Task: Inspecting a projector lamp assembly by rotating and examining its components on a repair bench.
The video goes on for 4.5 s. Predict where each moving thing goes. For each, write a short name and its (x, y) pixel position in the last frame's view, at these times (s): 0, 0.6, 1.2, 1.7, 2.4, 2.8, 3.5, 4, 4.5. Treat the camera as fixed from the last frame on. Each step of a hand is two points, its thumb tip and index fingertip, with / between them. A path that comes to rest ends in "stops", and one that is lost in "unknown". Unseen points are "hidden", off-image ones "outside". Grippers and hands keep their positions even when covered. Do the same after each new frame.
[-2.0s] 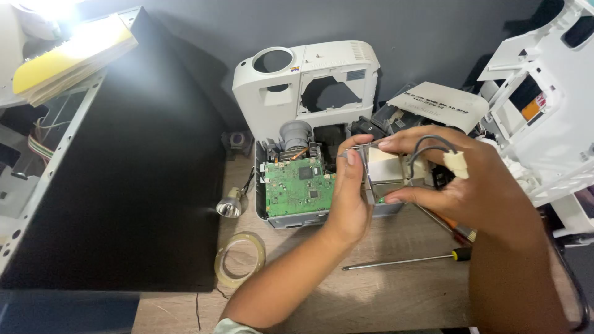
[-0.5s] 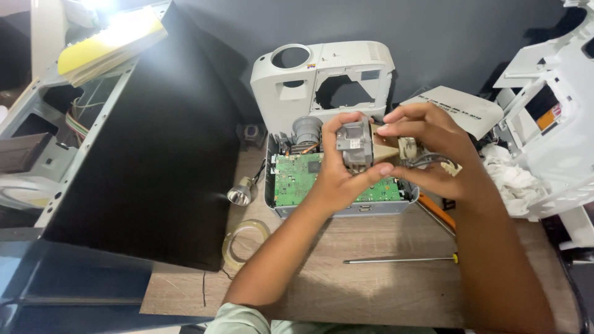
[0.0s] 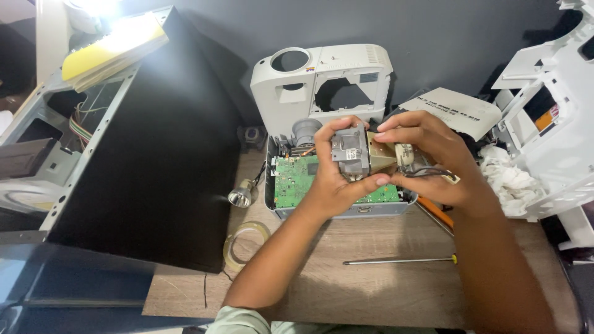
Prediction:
left hand: (383, 177)/(348, 123) (387, 185)/(350, 125) (387, 187)/(349, 124) (384, 183)/(351, 122) (359, 144)/(358, 120) (356, 140)/(361, 126) (346, 135)/(364, 126) stops
right hand: (380, 174)/(379, 141) (387, 173)/(381, 145) (387, 172)/(382, 144) (383, 175)/(381, 140) (387, 167)/(387, 135) (389, 163)/(391, 127) (391, 162)/(394, 130) (391, 163)/(396, 129) (389, 167)/(393, 130)

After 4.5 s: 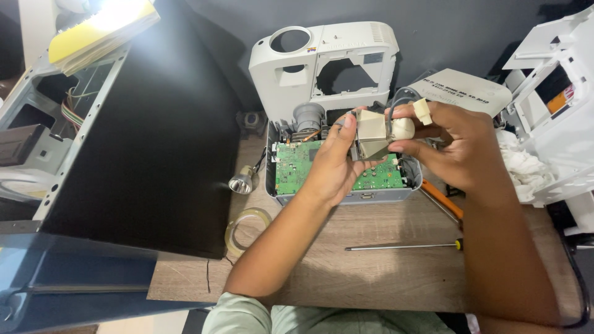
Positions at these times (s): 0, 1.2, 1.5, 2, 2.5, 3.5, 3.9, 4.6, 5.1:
projector lamp assembly with wired connector: (375, 134) (376, 139) (376, 136) (371, 130) (365, 127) (360, 127) (360, 128) (357, 133) (354, 134)
left hand: (349, 118)/(368, 113) (348, 116)/(387, 122) (344, 117)/(377, 114) (348, 132)/(350, 103) (353, 159)/(334, 105) (359, 157)/(335, 108) (354, 156)/(337, 113) (370, 155)/(335, 118) (362, 160)/(330, 120)
right hand: (392, 152)/(397, 113) (388, 148)/(391, 118) (388, 144)/(396, 114) (390, 142)/(399, 109) (392, 136)/(397, 110) (386, 138)/(393, 107) (385, 142)/(393, 112) (382, 149)/(390, 116) (383, 149)/(388, 116)

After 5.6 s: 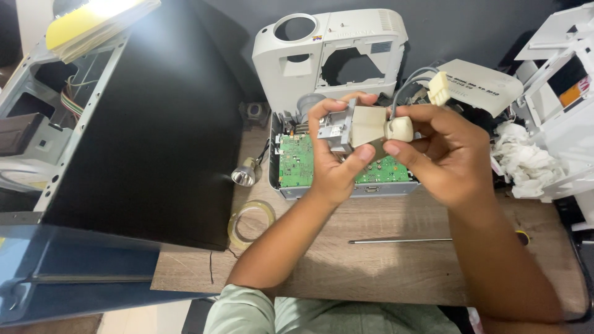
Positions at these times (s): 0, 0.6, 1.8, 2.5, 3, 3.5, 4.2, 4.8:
projector lamp assembly with wired connector: (364, 128) (364, 127) (373, 127) (370, 124) (369, 124) (368, 125) (364, 136) (368, 142)
left hand: (368, 147)/(343, 109) (339, 119)/(351, 99) (340, 123)/(350, 104) (357, 129)/(351, 105) (348, 123)/(355, 103) (351, 122)/(356, 102) (343, 130)/(359, 104) (315, 124)/(361, 107)
right hand: (389, 146)/(399, 114) (380, 148)/(397, 109) (379, 142)/(397, 108) (374, 142)/(398, 109) (367, 141)/(397, 109) (359, 144)/(384, 105) (353, 158)/(384, 115) (363, 166)/(382, 117)

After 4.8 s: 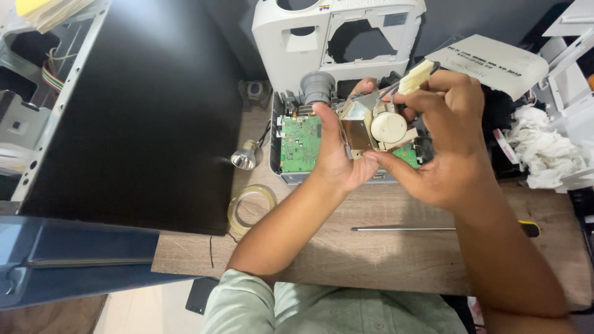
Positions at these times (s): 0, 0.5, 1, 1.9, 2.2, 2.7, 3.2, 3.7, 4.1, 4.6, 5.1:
projector lamp assembly with wired connector: (377, 127) (378, 130) (376, 137) (375, 140) (382, 138) (384, 140) (389, 138) (388, 134) (387, 133) (386, 137) (380, 136)
left hand: (319, 106)/(370, 88) (332, 118)/(371, 91) (339, 118)/(379, 98) (347, 110)/(393, 105) (352, 108)/(398, 105) (356, 106)/(404, 106) (362, 111)/(415, 122) (360, 113)/(413, 120) (354, 105)/(405, 110) (363, 113)/(403, 112) (355, 112)/(390, 110)
right hand: (370, 154)/(394, 100) (373, 158)/(406, 104) (369, 165)/(407, 108) (410, 170)/(414, 124) (410, 170)/(412, 119) (410, 179)/(418, 121) (419, 170)/(410, 113) (416, 163)/(404, 112) (417, 163)/(408, 110) (412, 172)/(408, 112) (408, 176)/(407, 103)

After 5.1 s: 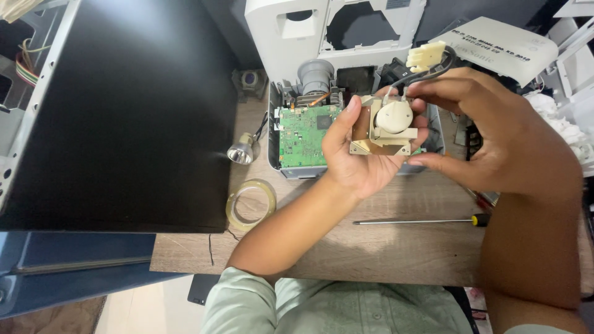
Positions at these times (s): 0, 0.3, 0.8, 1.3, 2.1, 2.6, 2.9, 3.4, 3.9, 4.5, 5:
projector lamp assembly with wired connector: (383, 124) (380, 125) (381, 126) (381, 126) (358, 111) (358, 118) (361, 120) (363, 119) (369, 122) (374, 121) (382, 123)
left hand: (356, 99)/(393, 95) (353, 99)/(394, 92) (350, 101)/(393, 91) (352, 101)/(390, 92) (325, 84)/(365, 73) (332, 86)/(377, 80) (334, 91)/(380, 80) (334, 89)/(379, 80) (344, 85)/(390, 84) (342, 79)/(395, 95) (349, 86)/(405, 86)
right hand: (412, 166)/(412, 87) (411, 162)/(412, 87) (417, 158)/(417, 86) (416, 160)/(417, 87) (388, 129)/(379, 156) (390, 144)/(375, 158) (395, 145)/(375, 153) (408, 134)/(408, 139) (394, 166)/(400, 95) (398, 157)/(402, 96) (400, 149)/(439, 88)

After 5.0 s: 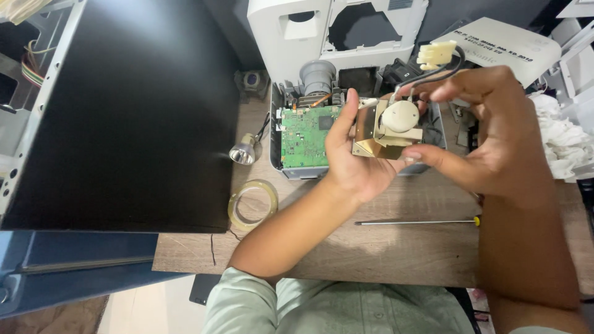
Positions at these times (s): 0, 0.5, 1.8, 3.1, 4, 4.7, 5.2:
projector lamp assembly with wired connector: (386, 127) (391, 131) (395, 104) (365, 129) (422, 139) (424, 141) (427, 153)
left hand: (352, 90)/(409, 89) (359, 94)/(401, 110) (368, 107)/(412, 89) (321, 121)/(418, 101) (389, 134)/(424, 122) (371, 112)/(432, 109) (382, 143)/(417, 124)
right hand: (404, 154)/(444, 93) (409, 159)/(400, 114) (403, 119)/(431, 61) (433, 155)/(471, 85) (417, 169)/(403, 121) (416, 170)/(407, 120) (418, 189)/(413, 134)

